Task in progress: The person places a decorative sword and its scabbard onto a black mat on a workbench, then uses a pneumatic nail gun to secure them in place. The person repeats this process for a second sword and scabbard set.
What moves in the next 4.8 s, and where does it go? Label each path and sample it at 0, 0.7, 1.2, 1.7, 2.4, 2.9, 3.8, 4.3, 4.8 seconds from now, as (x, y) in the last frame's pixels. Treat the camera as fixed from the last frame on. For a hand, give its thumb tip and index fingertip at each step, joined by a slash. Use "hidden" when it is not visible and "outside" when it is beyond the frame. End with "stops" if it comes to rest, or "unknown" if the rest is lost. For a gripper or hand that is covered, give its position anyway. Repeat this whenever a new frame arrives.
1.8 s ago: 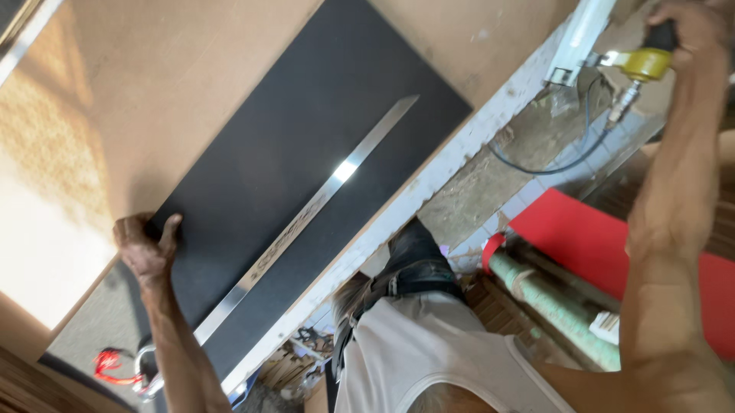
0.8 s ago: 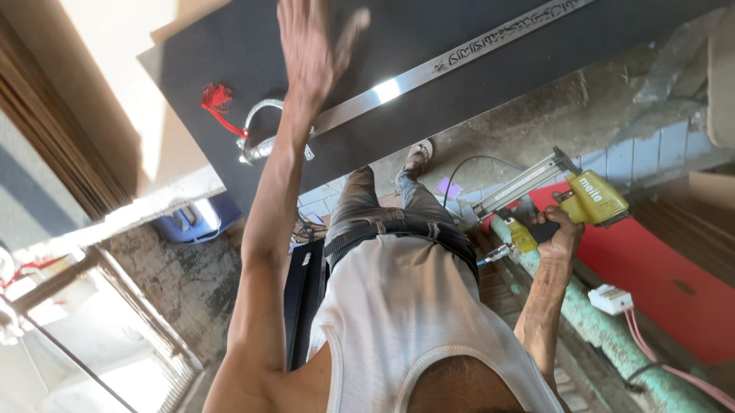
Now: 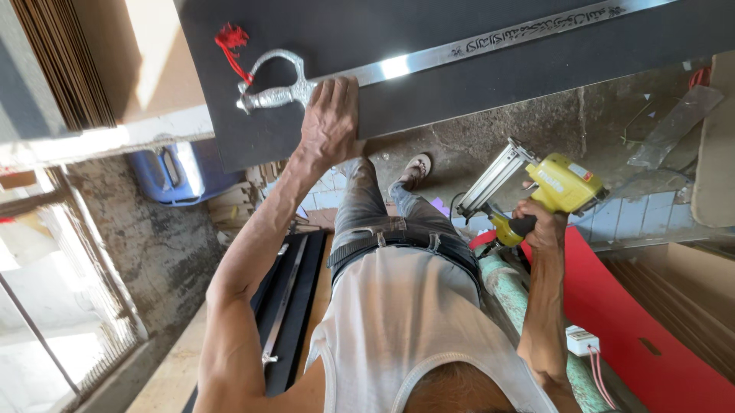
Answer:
black rectangular mat board: (465, 32) (438, 8) outside outside outside (444, 52) outside outside outside
silver sword with red tassel: (457, 49) (438, 2) outside outside (422, 3) (424, 79) (472, 5) outside outside
yellow pneumatic nail gun: (537, 193) (407, 134) (394, 134) (392, 130) (397, 149) (635, 246) (687, 131) (652, 56) (633, 73)
left hand: (362, 133)/(346, 77) (331, 102)/(324, 37) (327, 90)/(319, 21) (325, 91)/(318, 20) (325, 106)/(314, 45) (365, 151)/(357, 94) (510, 80)/outside outside (597, 12)/outside
right hand: (525, 204)/(528, 185) (401, 160)/(395, 133) (379, 152)/(374, 146) (375, 148)/(373, 141) (391, 161)/(386, 143) (619, 256)/(628, 242) (643, 159)/(649, 132) (608, 93)/(596, 66) (590, 102)/(595, 100)

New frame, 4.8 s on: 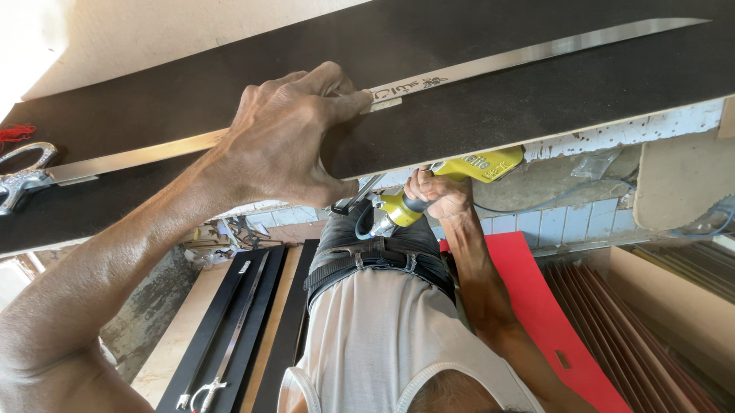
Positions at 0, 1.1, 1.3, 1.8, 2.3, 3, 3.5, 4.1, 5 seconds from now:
black rectangular mat board: (316, 98) (327, 94) (329, 93) (318, 59) (351, 4) outside (305, 54) (314, 19) (314, 19)
silver sword with red tassel: (287, 118) (289, 142) (306, 136) (318, 106) (338, 50) outside outside outside outside
yellow pneumatic nail gun: (448, 178) (689, 166) outside outside stops
left hand: (347, 187)/(358, 99) (366, 200)/(372, 111) (385, 181)/(391, 108) (345, 164)/(335, 167) (358, 105)/(360, 97) outside outside outside outside
right hand: (430, 190)/(433, 189) (652, 172)/(650, 167) outside outside outside outside (392, 163)/(373, 151) outside outside

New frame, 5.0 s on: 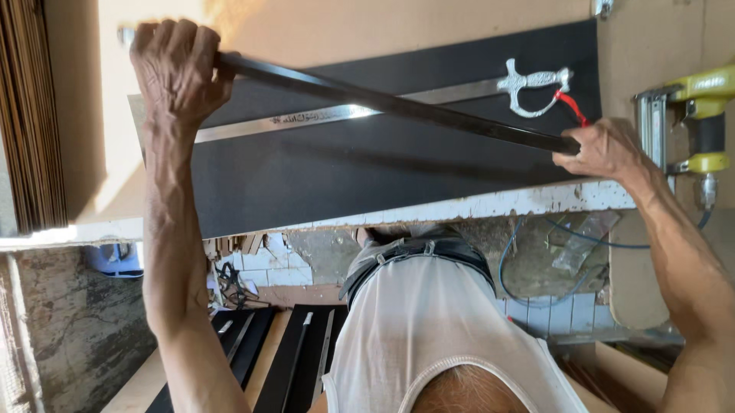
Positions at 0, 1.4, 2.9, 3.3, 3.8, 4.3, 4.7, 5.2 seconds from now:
black scabbard with silver ends: (385, 103) (387, 196) (341, 199) (367, 191) (381, 171) (375, 171) (377, 170) (376, 179)
left hand: (225, 59)/(202, 49) (214, 200)/(206, 219) (296, 201)/(300, 195) (336, 185)/(336, 184) (304, 193)/(287, 171) (333, 185)/(324, 167) (281, 191)/(275, 172) (245, 184)/(230, 202)
right hand: (558, 154)/(564, 137) (543, 182)/(553, 181) (464, 160)/(476, 166) (472, 172)/(493, 175) (545, 154)/(547, 139) (540, 155)/(546, 133) (536, 155)/(541, 132) (536, 153)/(543, 151)

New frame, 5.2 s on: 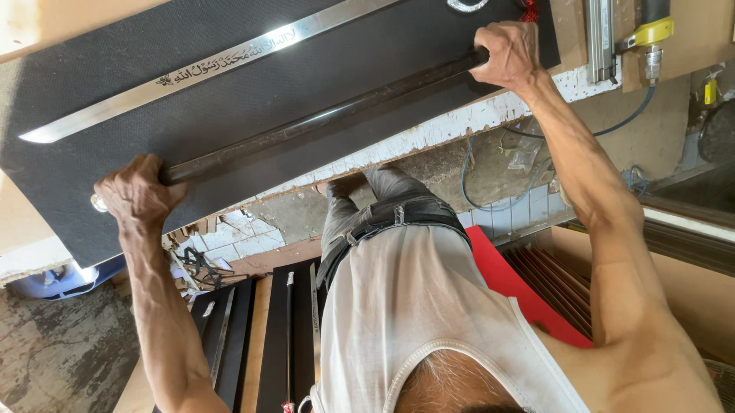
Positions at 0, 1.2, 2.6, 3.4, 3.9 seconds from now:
silver sword with red tassel: (287, 34) (287, 34) (287, 34) (287, 34) (291, 49)
yellow pneumatic nail gun: (632, 23) (632, 23) (632, 23) (621, 21) (668, 119)
black scabbard with silver ends: (316, 120) (322, 107) (314, 102) (312, 116) (303, 123)
left hand: (164, 160)/(153, 185) (253, 142)/(233, 131) (249, 136)/(228, 123) (280, 10)/outside (302, 4)/outside
right hand: (480, 55)/(487, 52) (482, 57)/(492, 20) (478, 49)/(486, 20) (615, 33)/(622, 31) (644, 139)/(658, 121)

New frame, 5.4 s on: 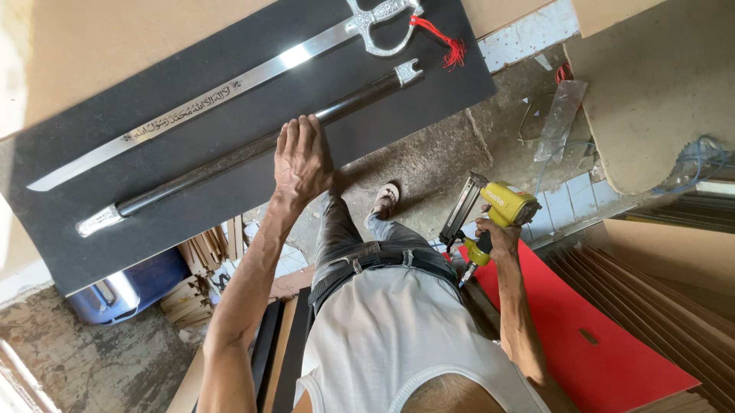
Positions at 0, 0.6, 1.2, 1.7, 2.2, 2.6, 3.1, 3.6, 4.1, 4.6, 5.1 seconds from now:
black rectangular mat board: (235, 120) (226, 68) (257, 59) (257, 60) (252, 58) (258, 60) (253, 54) (245, 71) (244, 73) (244, 103) (246, 117)
silver sword with red tassel: (235, 87) (208, 46) (227, 47) (232, 41) (233, 43) (233, 43) (235, 38) (225, 48) (225, 51) (236, 64) (234, 73)
yellow pneumatic nail gun: (488, 218) (426, 121) (375, 134) (370, 134) (346, 149) (330, 162) (363, 148) (420, 111) (419, 107) (482, 164) (504, 226)
black scabbard with silver ends: (258, 147) (229, 75) (250, 87) (251, 90) (254, 89) (262, 89) (253, 86) (232, 98) (231, 99) (262, 124) (271, 128)
left hand: (317, 148)/(309, 112) (271, 110)/(268, 45) (279, 108)/(267, 47) (278, 107)/(267, 52) (274, 105)/(266, 54) (285, 103)/(262, 65) (274, 104)/(267, 48) (268, 113)/(267, 49) (271, 118)/(271, 50) (327, 145)/(312, 85) (237, 190)/(231, 158)
right hand: (479, 220)/(487, 207) (419, 150)/(414, 120) (372, 147)/(365, 122) (368, 147)/(366, 128) (351, 163)/(342, 139) (334, 171)/(338, 168) (365, 163)/(359, 140) (413, 125)/(412, 100) (413, 119)/(414, 99) (479, 180)/(483, 158) (502, 238)/(508, 224)

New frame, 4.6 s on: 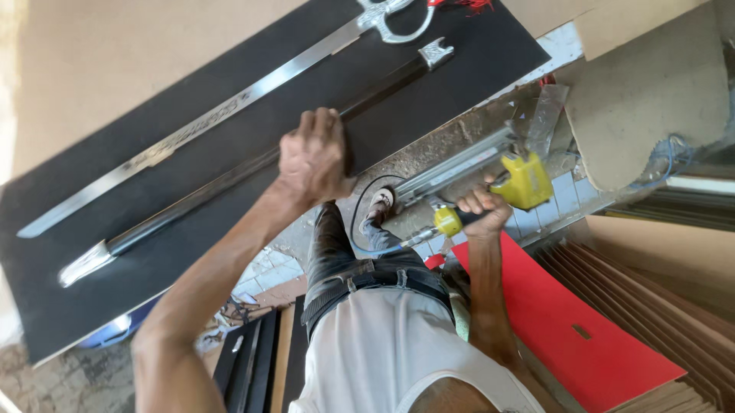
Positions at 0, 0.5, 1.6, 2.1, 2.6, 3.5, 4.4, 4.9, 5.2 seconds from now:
black rectangular mat board: (258, 138) (255, 145) (201, 128) (191, 120) (195, 114) (174, 155) (181, 156) (182, 142) (211, 131)
silver sword with red tassel: (247, 96) (237, 103) (182, 86) (174, 73) (173, 73) (130, 133) (117, 155) (107, 143) (206, 88)
yellow pneumatic nail gun: (491, 186) (513, 242) (306, 207) (305, 212) (297, 223) (248, 262) (212, 271) (259, 247) (431, 228)
black scabbard with silver ends: (273, 155) (276, 157) (207, 130) (196, 124) (200, 118) (187, 134) (193, 128) (190, 124) (248, 134)
left hand: (344, 176)/(328, 117) (245, 219)/(240, 188) (143, 253)/(129, 175) (133, 257)/(121, 165) (142, 248)/(127, 165) (207, 205)/(193, 181) (202, 181)/(193, 182) (185, 207)/(179, 184) (183, 244)/(176, 159)
right hand: (488, 200)/(491, 178) (509, 253)/(514, 240) (307, 221)/(297, 197) (306, 218)/(314, 222) (297, 228)/(309, 234) (252, 276)/(240, 258) (218, 277)/(207, 260) (267, 264)/(257, 243) (423, 243)/(428, 235)

